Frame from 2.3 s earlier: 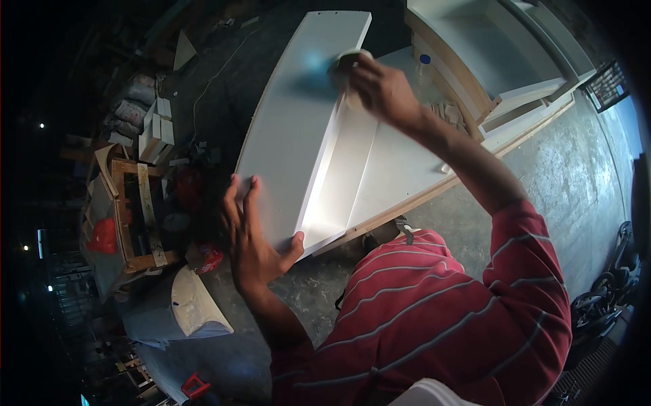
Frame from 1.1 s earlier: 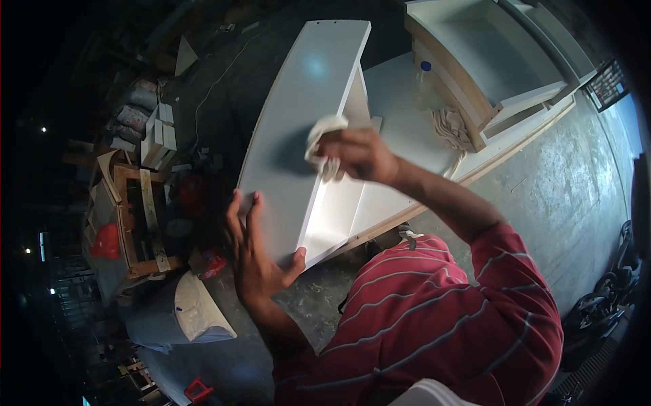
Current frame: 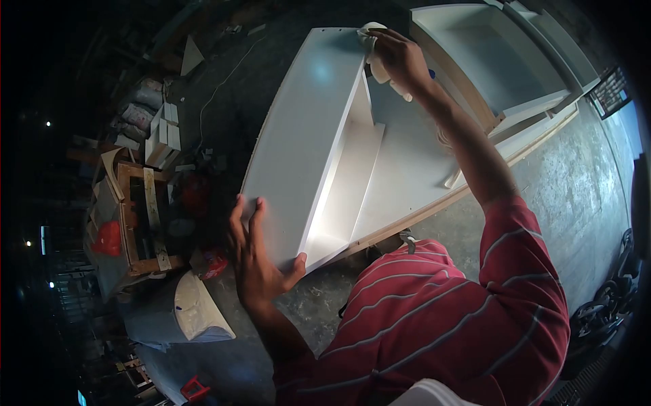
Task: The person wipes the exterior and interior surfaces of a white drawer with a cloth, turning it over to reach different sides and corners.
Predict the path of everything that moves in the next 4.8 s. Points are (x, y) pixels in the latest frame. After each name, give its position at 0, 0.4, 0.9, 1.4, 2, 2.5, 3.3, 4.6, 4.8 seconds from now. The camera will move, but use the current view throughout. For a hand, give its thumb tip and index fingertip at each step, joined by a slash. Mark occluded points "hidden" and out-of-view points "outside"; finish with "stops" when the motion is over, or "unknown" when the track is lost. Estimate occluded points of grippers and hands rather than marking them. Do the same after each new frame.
white ribbed wiping cloth: (375, 49) (256, 59) (273, 117) (274, 126) (309, 166) (293, 211) (338, 73) (320, 109) (311, 125)
right hand: (375, 48)/(367, 41) (268, 82)/(256, 69) (291, 163)/(269, 147) (292, 171)/(266, 155) (314, 182)/(326, 170) (294, 236)/(320, 224) (347, 78)/(351, 81) (332, 140)/(327, 119) (314, 159)/(319, 141)

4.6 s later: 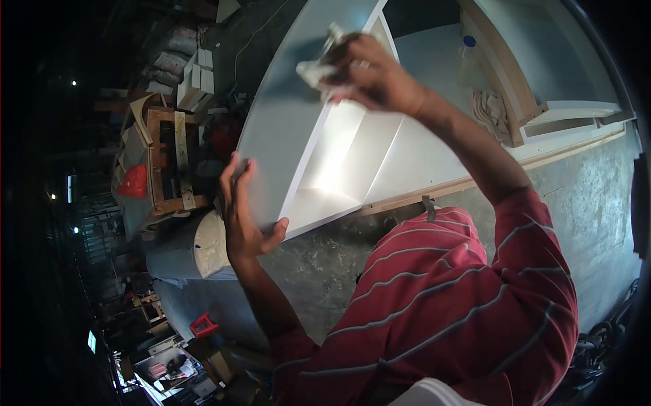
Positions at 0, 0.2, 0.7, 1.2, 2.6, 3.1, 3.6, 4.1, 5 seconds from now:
white wooden drawer: (318, 117) (322, 120) (329, 124) (335, 123) (331, 125) (331, 126) (327, 125) (326, 125) (333, 117)
white ribbed wiping cloth: (323, 67) (309, 85) (321, 97) (334, 101) (354, 65) (327, 96) (330, 73) (323, 104) (301, 148)
left hand: (286, 214)/(250, 158) (288, 217)/(252, 160) (290, 215)/(254, 157) (293, 217)/(255, 158) (293, 192)/(271, 118) stops
right hand: (336, 101)/(331, 79) (311, 121)/(317, 102) (309, 129)/(305, 104) (334, 109)/(333, 100) (342, 76)/(357, 64) (332, 110)/(339, 91) (333, 88)/(348, 74) (328, 118)/(343, 100) (311, 165)/(308, 148)

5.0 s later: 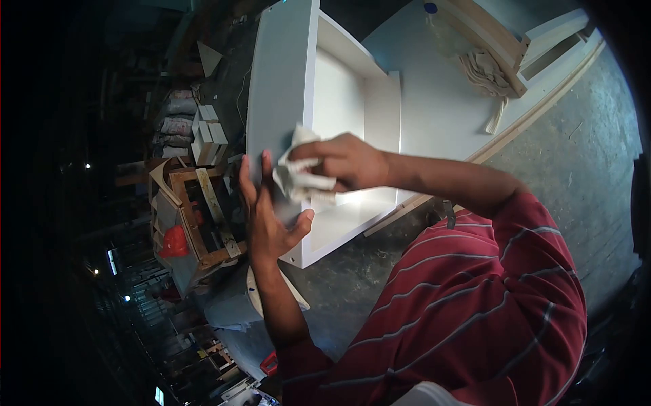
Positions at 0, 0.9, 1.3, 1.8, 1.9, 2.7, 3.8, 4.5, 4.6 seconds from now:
white wooden drawer: (323, 132) (318, 132) (304, 150) (303, 162) (302, 161) (305, 157) (300, 155) (299, 171) (294, 175)
white ribbed wiping cloth: (301, 171) (307, 137) (307, 147) (312, 135) (305, 153) (314, 206) (249, 178) (271, 95) (285, 61)
left hand: (310, 212)/(267, 151) (310, 208)/(265, 152) (287, 195)/(254, 152) (256, 196)/(252, 173) (256, 195)/(252, 173) (260, 190)/(255, 169) (227, 195)/(262, 165) (226, 202)/(238, 171) (221, 206)/(235, 173)
right hand: (316, 184)/(306, 168) (316, 149)/(306, 132) (315, 158)/(306, 138) (321, 150)/(300, 138) (316, 162)/(290, 150) (328, 201)/(302, 201) (279, 194)/(248, 182) (297, 109)/(276, 100) (281, 66)/(276, 57)

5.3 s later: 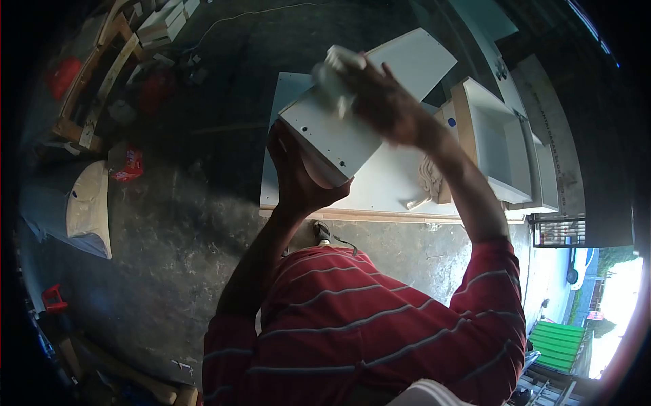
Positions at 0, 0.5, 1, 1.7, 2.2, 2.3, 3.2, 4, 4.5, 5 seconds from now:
white wooden drawer: (358, 108) (362, 107) (368, 106) (380, 105) (378, 103) (376, 103) (374, 106) (378, 108) (374, 97) (365, 106)
white ribbed wiping cloth: (339, 79) (369, 62) (387, 55) (418, 39) (415, 43) (383, 48) (377, 44) (412, 39) (327, 64) (305, 101)
left hand: (348, 170)/(284, 119) (345, 177)/(285, 123) (337, 189)/(274, 135) (353, 181)/(293, 104) (351, 169)/(337, 116) (352, 168)/(338, 116) (353, 168)/(338, 116) (353, 166)/(338, 114) (357, 167)/(330, 97) (354, 171)/(275, 116)
right hand: (348, 125)/(331, 99) (381, 84)/(374, 53) (401, 69)/(397, 48) (411, 48)/(409, 37) (403, 58)/(402, 45) (387, 74)/(386, 52) (383, 66)/(379, 52) (402, 56)/(404, 43) (339, 101)/(324, 75) (324, 138)/(311, 109)

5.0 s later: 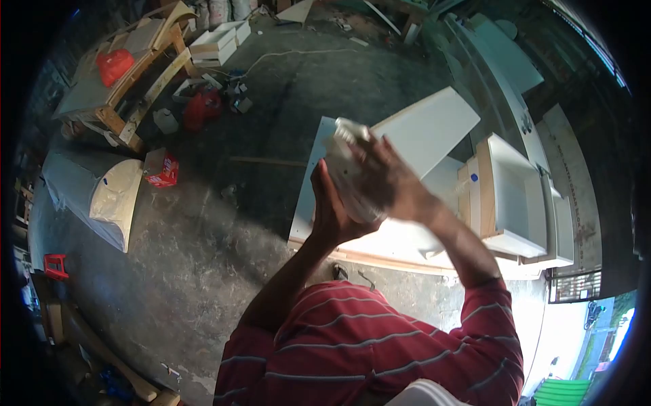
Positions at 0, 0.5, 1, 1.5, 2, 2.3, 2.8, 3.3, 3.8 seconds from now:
white ribbed wiping cloth: (347, 147) (408, 109) (432, 95) (449, 85) (460, 125) (433, 155) (398, 181) (412, 174) (449, 165)
left hand: (381, 214)/(321, 156) (380, 217)/(315, 161) (370, 220)/(329, 160) (361, 222)/(322, 166) (360, 220)/(322, 158) (366, 217)/(323, 154) stops
right hand: (360, 181)/(352, 154) (408, 133)/(403, 112) (429, 114)/(428, 97) (457, 84)/(456, 79) (459, 124)/(460, 127) (437, 155)/(444, 154) (402, 186)/(411, 170) (405, 188)/(417, 169) (470, 165)/(461, 150)

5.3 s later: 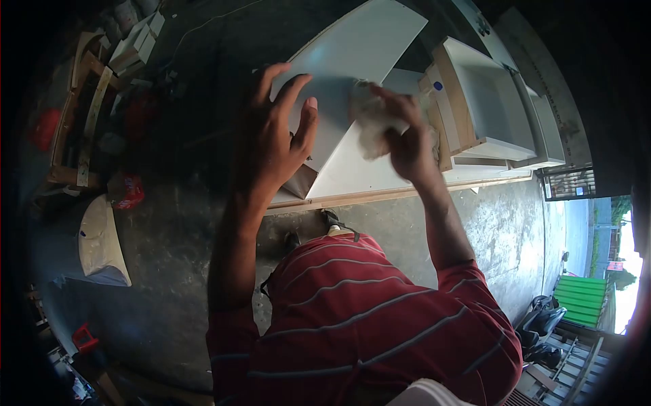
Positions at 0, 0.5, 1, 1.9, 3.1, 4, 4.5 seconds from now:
white ribbed wiping cloth: (371, 120) (381, 129) (364, 131) (453, 98) (446, 156) (428, 146) (465, 123)
left hand: (311, 99)/(304, 77) (310, 104)/(309, 83) (312, 105)/(310, 84) (454, 170)/(434, 116) (445, 141)/(445, 152) (423, 109)/(420, 97) (464, 153)/(455, 99)
right hand: (386, 122)/(384, 86) (375, 119)/(384, 96) (360, 119)/(355, 95) (483, 57)/(454, 53) (480, 130)/(458, 123) (454, 139)/(457, 123) (504, 98)/(488, 89)

